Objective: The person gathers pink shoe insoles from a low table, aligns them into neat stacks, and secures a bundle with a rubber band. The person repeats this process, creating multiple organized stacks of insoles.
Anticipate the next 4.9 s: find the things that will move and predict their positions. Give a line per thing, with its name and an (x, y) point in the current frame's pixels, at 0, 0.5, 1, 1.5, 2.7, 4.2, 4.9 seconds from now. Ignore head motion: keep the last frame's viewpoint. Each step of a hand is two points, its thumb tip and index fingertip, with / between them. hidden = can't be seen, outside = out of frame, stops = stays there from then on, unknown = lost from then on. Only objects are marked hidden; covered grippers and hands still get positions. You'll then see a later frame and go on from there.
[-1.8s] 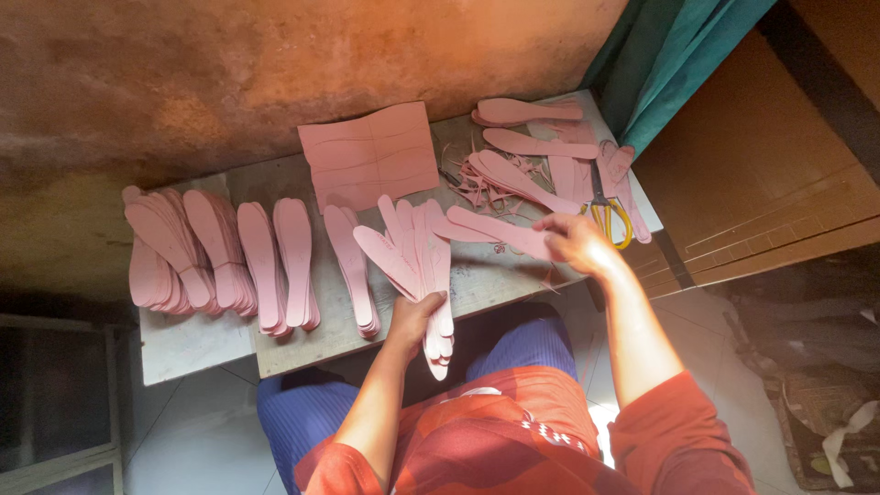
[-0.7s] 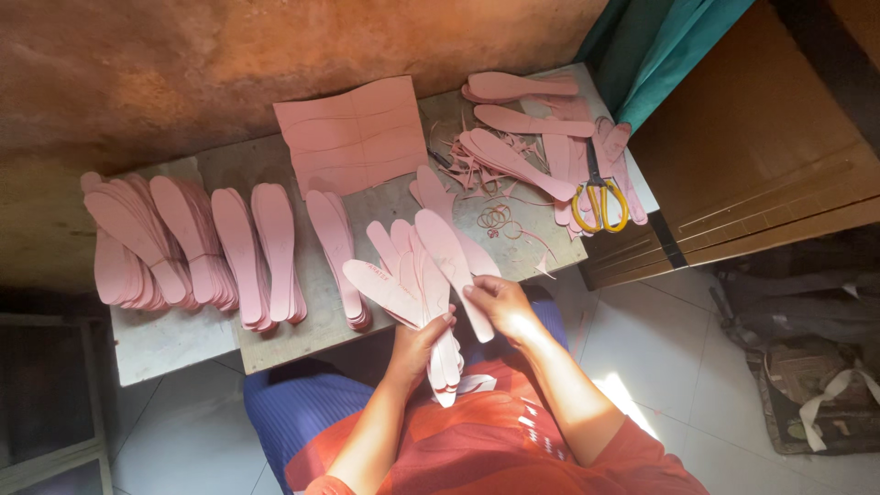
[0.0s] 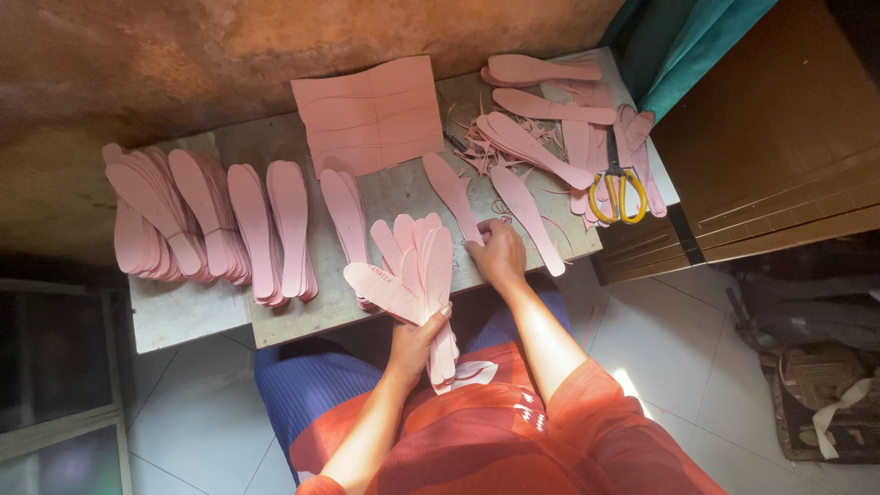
single pink insole: (455, 202) (509, 237) (479, 195) (477, 194) (455, 284) (496, 257) (482, 237)
single pink insole: (453, 199) (453, 199) (453, 199) (453, 199) (443, 201) (460, 252) (481, 239)
left hand: (448, 307)/(450, 300) (452, 308)/(455, 303) (453, 312)/(447, 308) (452, 309)/(450, 311) (438, 296)/(444, 294) (444, 307)/(435, 289) (433, 299)/(449, 300)
right hand: (461, 235)/(474, 218) (548, 195)/(548, 195) (480, 199)/(471, 172) (484, 221)/(486, 208) (479, 237)/(462, 228) (479, 237)/(471, 231) (480, 223)/(469, 221)

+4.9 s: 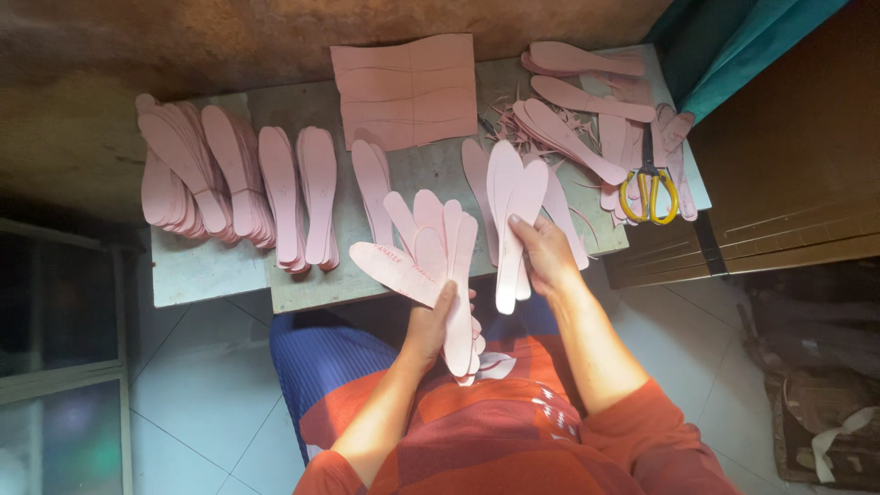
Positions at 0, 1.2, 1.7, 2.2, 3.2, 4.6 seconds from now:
fanned bunch of pink insoles: (435, 272) (442, 276) (442, 275) (464, 272) (447, 279) (386, 270)
single pink insole: (507, 223) (489, 210) hidden hidden hidden hidden
left hand: (451, 281)/(466, 284) (469, 296)/(465, 276) (470, 292)/(463, 275) (462, 283)/(472, 276) (474, 311)/(471, 286) (404, 286)/(413, 280)
right hand: (507, 208)/(494, 205) (497, 287)/(476, 275) (504, 278)/(511, 256) (484, 288)/(477, 277) (476, 270)/(470, 263) (466, 275)/(462, 257)

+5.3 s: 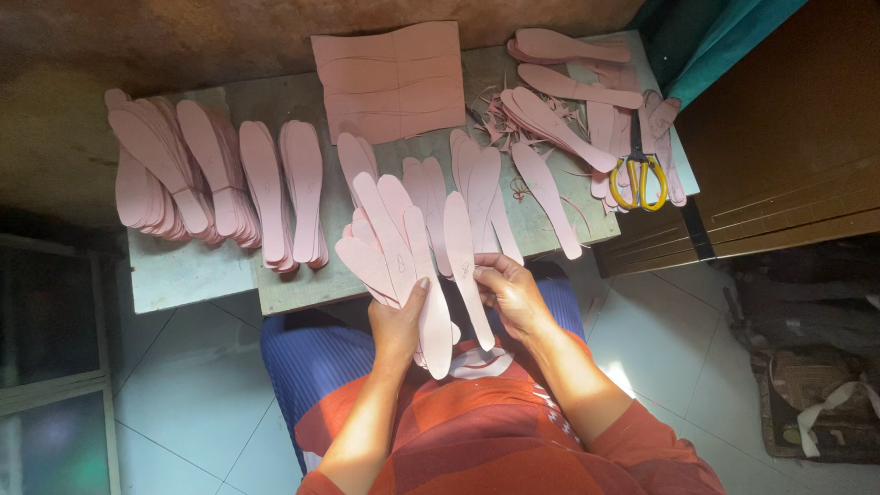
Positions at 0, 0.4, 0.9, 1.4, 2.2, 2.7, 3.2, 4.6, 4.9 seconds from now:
fanned bunch of pink insoles: (396, 268) (408, 270) (446, 277) (453, 280) (432, 277) (461, 285) (436, 279) (419, 269) (419, 280)
left hand: (424, 282)/(411, 273) (435, 288)/(425, 274) (469, 315)/(465, 299) (464, 306)/(462, 291) (448, 299)/(439, 283) (454, 292)/(458, 286) (449, 288)/(455, 291) (439, 288)/(436, 274) (428, 286)/(443, 272)
right hand: (472, 263)/(464, 256) (505, 243)/(498, 234) (473, 239)/(474, 233) (478, 237)/(478, 229) (513, 193)/(540, 150) (480, 245)/(484, 207) (512, 228)/(514, 222) (433, 253)/(435, 237) (462, 256)/(459, 244)

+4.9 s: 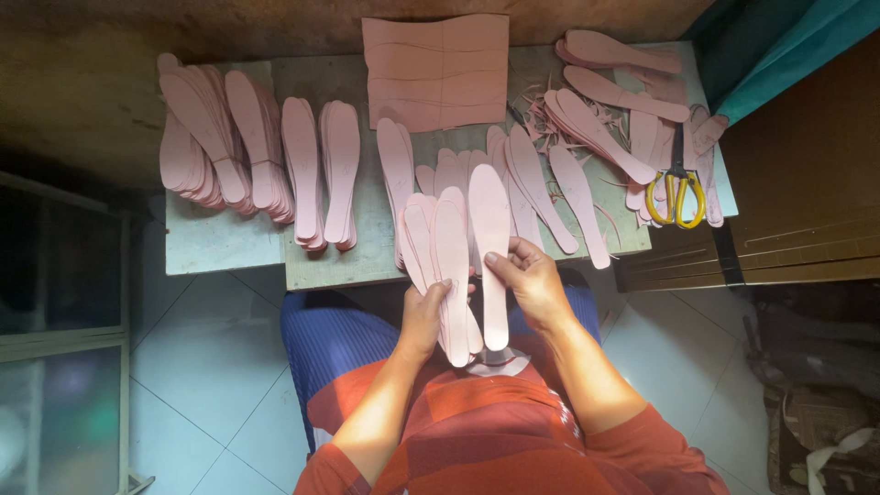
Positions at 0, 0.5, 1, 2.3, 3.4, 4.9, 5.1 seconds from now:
fanned bunch of pink insoles: (440, 272) (434, 272) (454, 279) (441, 276) (462, 308) hidden hidden
single pink insole: hidden hidden hidden hidden hidden (456, 298) (490, 309)
left hand: (448, 279)/(464, 267) (437, 271)/(458, 270) (457, 274)/(467, 263) (455, 271)/(460, 262) (469, 287)/(485, 284) (454, 290)/(461, 288) (484, 317)/(488, 320)
right hand: (486, 253)/(484, 241) (498, 246)/(493, 231) (482, 250)/(481, 231) (471, 320)/(493, 317) (537, 311)/(534, 302) (591, 267)/(587, 260) (653, 226)/(662, 209)

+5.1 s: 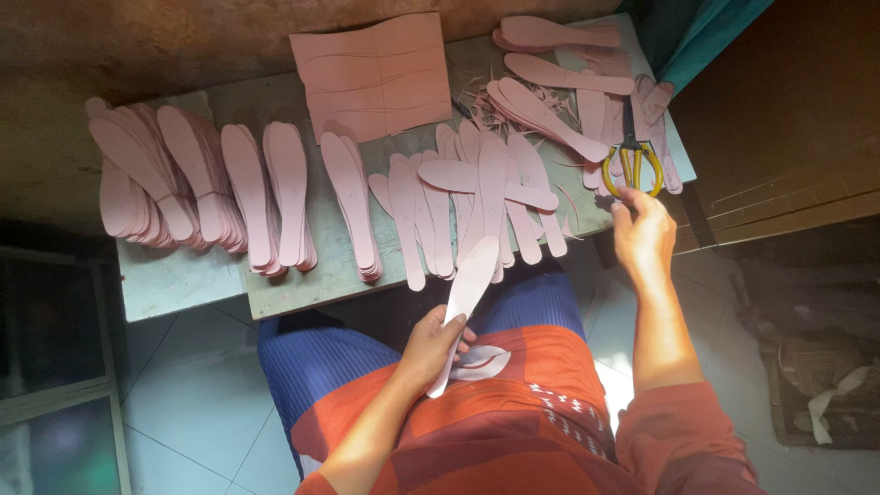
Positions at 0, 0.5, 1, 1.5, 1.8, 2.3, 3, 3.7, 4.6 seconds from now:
single pink insole: (462, 309) (418, 276) (517, 209) (524, 189) stops
small bunch of pink insoles: (415, 213) (415, 213) (415, 213) (405, 212) (415, 211) (400, 232) (436, 274) (433, 275) (427, 254)
left hand: (462, 317)/(468, 319) (424, 295)/(430, 283) (432, 290)/(437, 297) (432, 280)/(437, 288) (429, 277)/(445, 286) (413, 274)/(431, 258) (450, 293)/(455, 288) (443, 287)/(445, 283) (442, 268)/(435, 259)
right hand: (615, 203)/(621, 184) (443, 275)/(433, 247) (510, 210)/(506, 206) (439, 279)/(405, 251) (451, 268)/(432, 247) (448, 300)/(437, 281) (456, 269)/(459, 254) (460, 253)/(458, 244) (555, 125)/(575, 82)

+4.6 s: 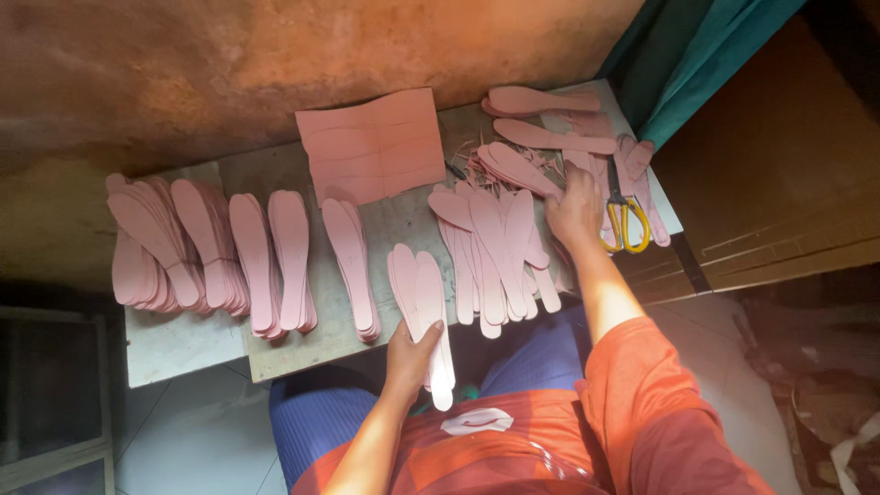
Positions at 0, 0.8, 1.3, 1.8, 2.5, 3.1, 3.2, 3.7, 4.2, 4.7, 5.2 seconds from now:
small bunch of pink insoles: (424, 313) (429, 273) (403, 263) stops
thick stack of pink insoles: (525, 172) (531, 166) (463, 261) (447, 314) (425, 345) (442, 344) (443, 341) (447, 341) (456, 340) (449, 344) (448, 344)
left hand: (441, 322)/(433, 312) (443, 303)/(399, 263) (479, 314)/(442, 281) (450, 324)/(411, 294) (407, 323)/(429, 305) (432, 336)/(437, 312) (431, 336)/(435, 312) (447, 341)/(442, 315) stops
right hand: (544, 184)/(560, 145) (536, 187)/(559, 176) (486, 311)/(483, 292) (467, 354)/(446, 353) (444, 411)/(444, 368) (463, 349)/(457, 345) (469, 340)/(458, 338) (445, 364)/(454, 332) (456, 352)/(467, 323) (448, 368)/(452, 334) (464, 352)/(465, 327)

